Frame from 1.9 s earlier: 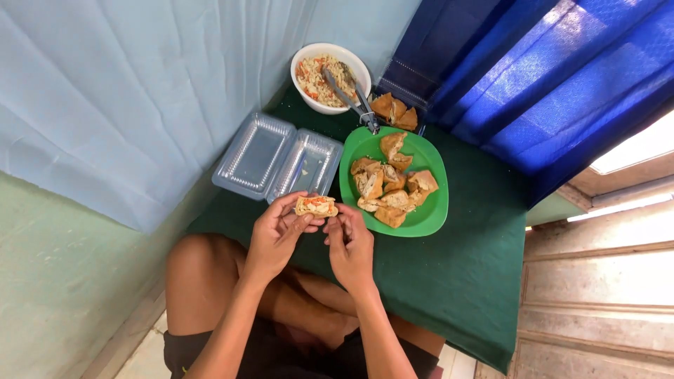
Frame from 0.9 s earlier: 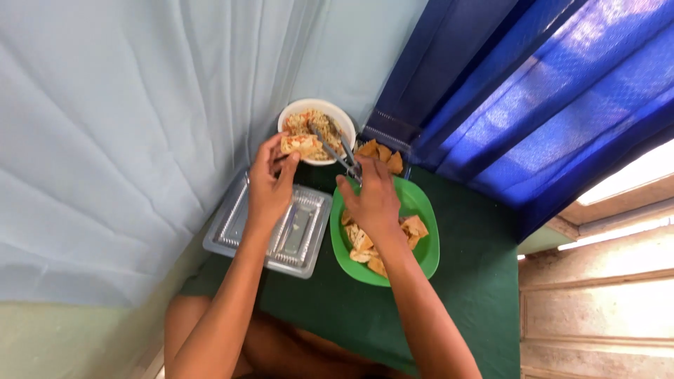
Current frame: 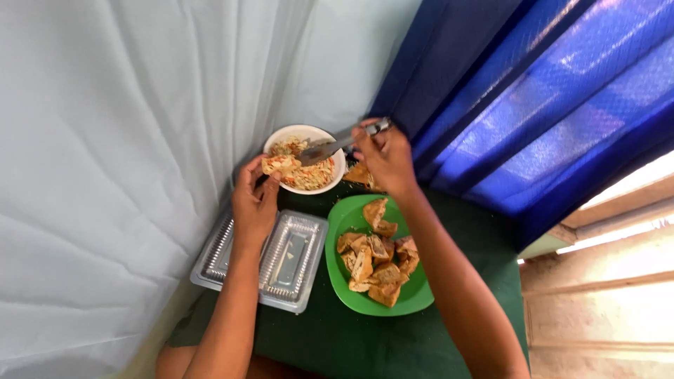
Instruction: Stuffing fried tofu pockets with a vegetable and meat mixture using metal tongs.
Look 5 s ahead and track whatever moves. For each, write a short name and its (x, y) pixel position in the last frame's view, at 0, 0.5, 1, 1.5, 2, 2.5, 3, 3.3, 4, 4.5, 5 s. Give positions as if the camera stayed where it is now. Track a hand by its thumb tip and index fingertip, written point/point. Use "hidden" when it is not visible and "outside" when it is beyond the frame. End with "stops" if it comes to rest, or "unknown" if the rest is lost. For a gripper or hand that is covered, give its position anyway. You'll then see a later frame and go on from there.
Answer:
stuffed fried tofu pocket: (280, 165) (272, 159) (272, 158) (267, 158) stops
metal tongs: (343, 142) (328, 142) (327, 143) (330, 134) (325, 147) (311, 159) (326, 146) (328, 155) (334, 131) (324, 149) (314, 149)
left hand: (280, 172)/(266, 155) (271, 166)/(257, 150) (270, 167)/(257, 148) (267, 165)/(252, 148) stops
right hand: (356, 133)/(361, 129) (341, 132)/(344, 131) (340, 139)/(343, 131) (350, 123)/(353, 123) (341, 137)/(346, 139) (317, 165)/(319, 145) (337, 145)/(340, 134) (337, 153)/(344, 146) (350, 117)/(353, 111) (338, 138)/(344, 143) (321, 148)/(327, 135)

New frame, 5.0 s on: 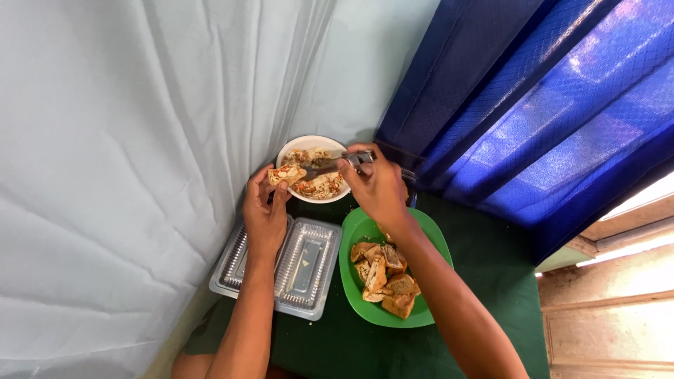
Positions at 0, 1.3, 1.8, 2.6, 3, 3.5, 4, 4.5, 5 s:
metal tongs: (337, 165) (370, 177) (372, 184) (370, 186) (375, 181) (361, 183) (350, 186) (373, 188) (372, 187)
left hand: (285, 181)/(272, 165) (293, 181)/(278, 166) (289, 180)/(275, 165) (290, 182)/(275, 167) (294, 185)/(280, 170) (295, 185)/(280, 171) (296, 189)/(285, 170) (290, 185)/(276, 168) (290, 184)/(276, 169)
right hand: (343, 164)/(350, 152) (385, 182)/(393, 176) (385, 186)/(391, 182) (387, 185)/(394, 182) (406, 187)/(408, 184) (390, 188)/(394, 182) (382, 187)/(380, 189) (389, 185)/(398, 184) (388, 187)/(397, 183)

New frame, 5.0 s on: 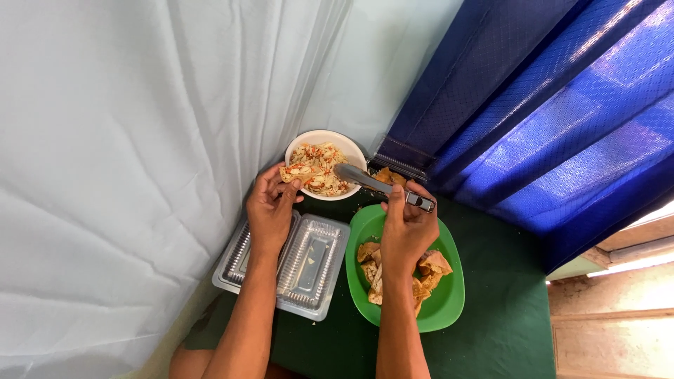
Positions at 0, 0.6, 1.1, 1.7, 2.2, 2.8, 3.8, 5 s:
stuffed fried tofu pocket: (298, 174) (301, 176) (300, 176) (300, 175) (301, 176) (303, 179) (303, 182) (306, 186)
metal tongs: (382, 186) (390, 187) (362, 185) (376, 188) (391, 189) (365, 184) (369, 187) (363, 190)
left hand: (298, 180)/(283, 163) (299, 183)/(286, 166) (300, 184)/(288, 165) (299, 182)/(285, 166) (299, 182)/(286, 167) (303, 185)/(291, 168) (298, 189)/(294, 167) (300, 191)/(297, 168)
right hand: (400, 187)/(409, 184) (413, 190)/(420, 186) (389, 189)/(395, 182) (393, 188)/(404, 184) (410, 188)/(418, 185) (396, 187)/(400, 183) (404, 188)/(404, 183) (395, 188)/(395, 187)

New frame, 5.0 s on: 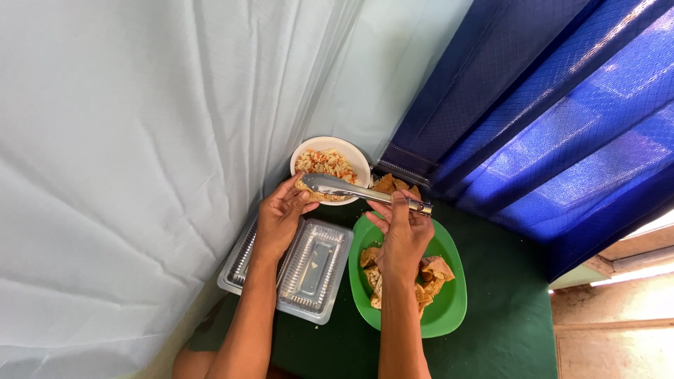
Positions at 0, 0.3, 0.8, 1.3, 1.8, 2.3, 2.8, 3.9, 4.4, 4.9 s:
metal tongs: (366, 194) (368, 194) (396, 190) (385, 193) (387, 195) (378, 191) (371, 196) (366, 244) (391, 195) (373, 192)
left hand: (305, 194)/(302, 172) (307, 194)/(302, 174) (296, 186)/(288, 168) (301, 187)/(289, 169) (301, 187)/(291, 170) (307, 194)/(301, 174) (307, 192)/(301, 175) (301, 186)/(291, 170) (305, 189)/(294, 172) (306, 192)/(296, 175)
right hand: (398, 193)/(399, 192) (400, 194)/(400, 193) (422, 195)/(427, 193) (398, 195)/(408, 190) (401, 194)/(411, 190) (416, 194)/(412, 192) (406, 199)/(409, 188) (375, 253)/(382, 233) (421, 199)/(427, 192) (404, 197)/(410, 190)

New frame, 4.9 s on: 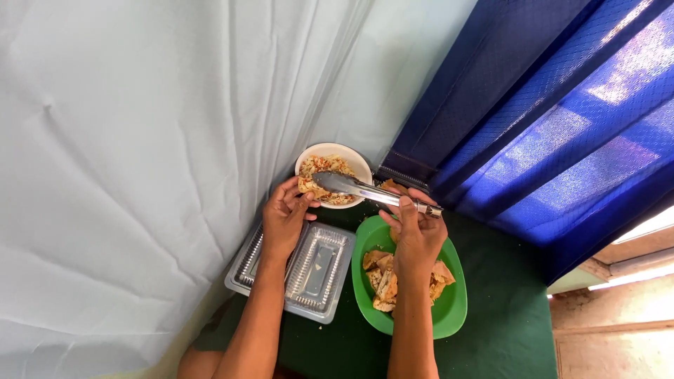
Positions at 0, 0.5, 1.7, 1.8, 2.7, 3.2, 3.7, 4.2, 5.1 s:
metal tongs: (376, 195) (382, 194) (371, 171) (368, 173) (391, 183) (375, 189) (384, 185) (387, 180) (366, 189)
right hand: (406, 199)/(411, 192) (397, 192)/(410, 188) (384, 159)/(386, 170) (382, 162)/(384, 171) (403, 184)/(410, 178) (389, 189)/(394, 182) (418, 185)/(418, 182) (423, 177)/(419, 178) (393, 179)/(391, 189)

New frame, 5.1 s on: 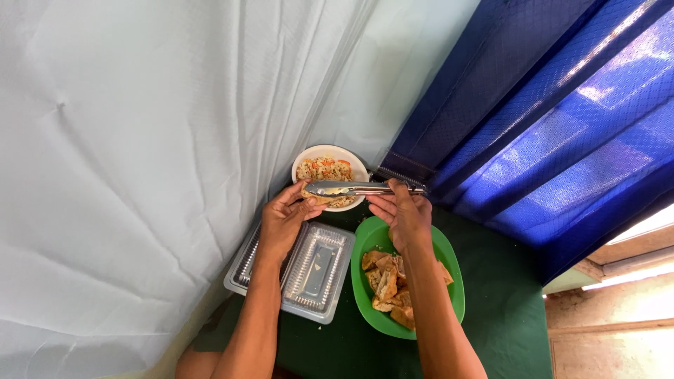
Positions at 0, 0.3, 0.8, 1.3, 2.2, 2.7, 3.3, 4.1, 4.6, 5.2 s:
stuffed fried tofu pocket: (317, 195) (319, 193) (311, 188) (311, 186) (315, 192) (316, 193) (316, 194) (310, 186) stops
metal tongs: (364, 188) (369, 188) (393, 181) (390, 187) (385, 187) (379, 188) (378, 190) (402, 180) (360, 180) (363, 180)
left hand: (313, 200)/(307, 180) (314, 201)/(308, 181) (310, 196)/(301, 177) (308, 193)/(297, 173) (310, 196)/(304, 177) (313, 199)/(307, 180) (313, 200)/(308, 180) (307, 193)/(296, 174) stops
right hand: (392, 178)/(389, 188) (400, 180)/(396, 190) (428, 178)/(422, 185) (409, 179)/(416, 178) (418, 175)/(419, 174) (412, 181)/(409, 181) (406, 180)/(403, 185) (425, 174)/(430, 174) (362, 178)/(373, 170) (373, 175)/(379, 174)

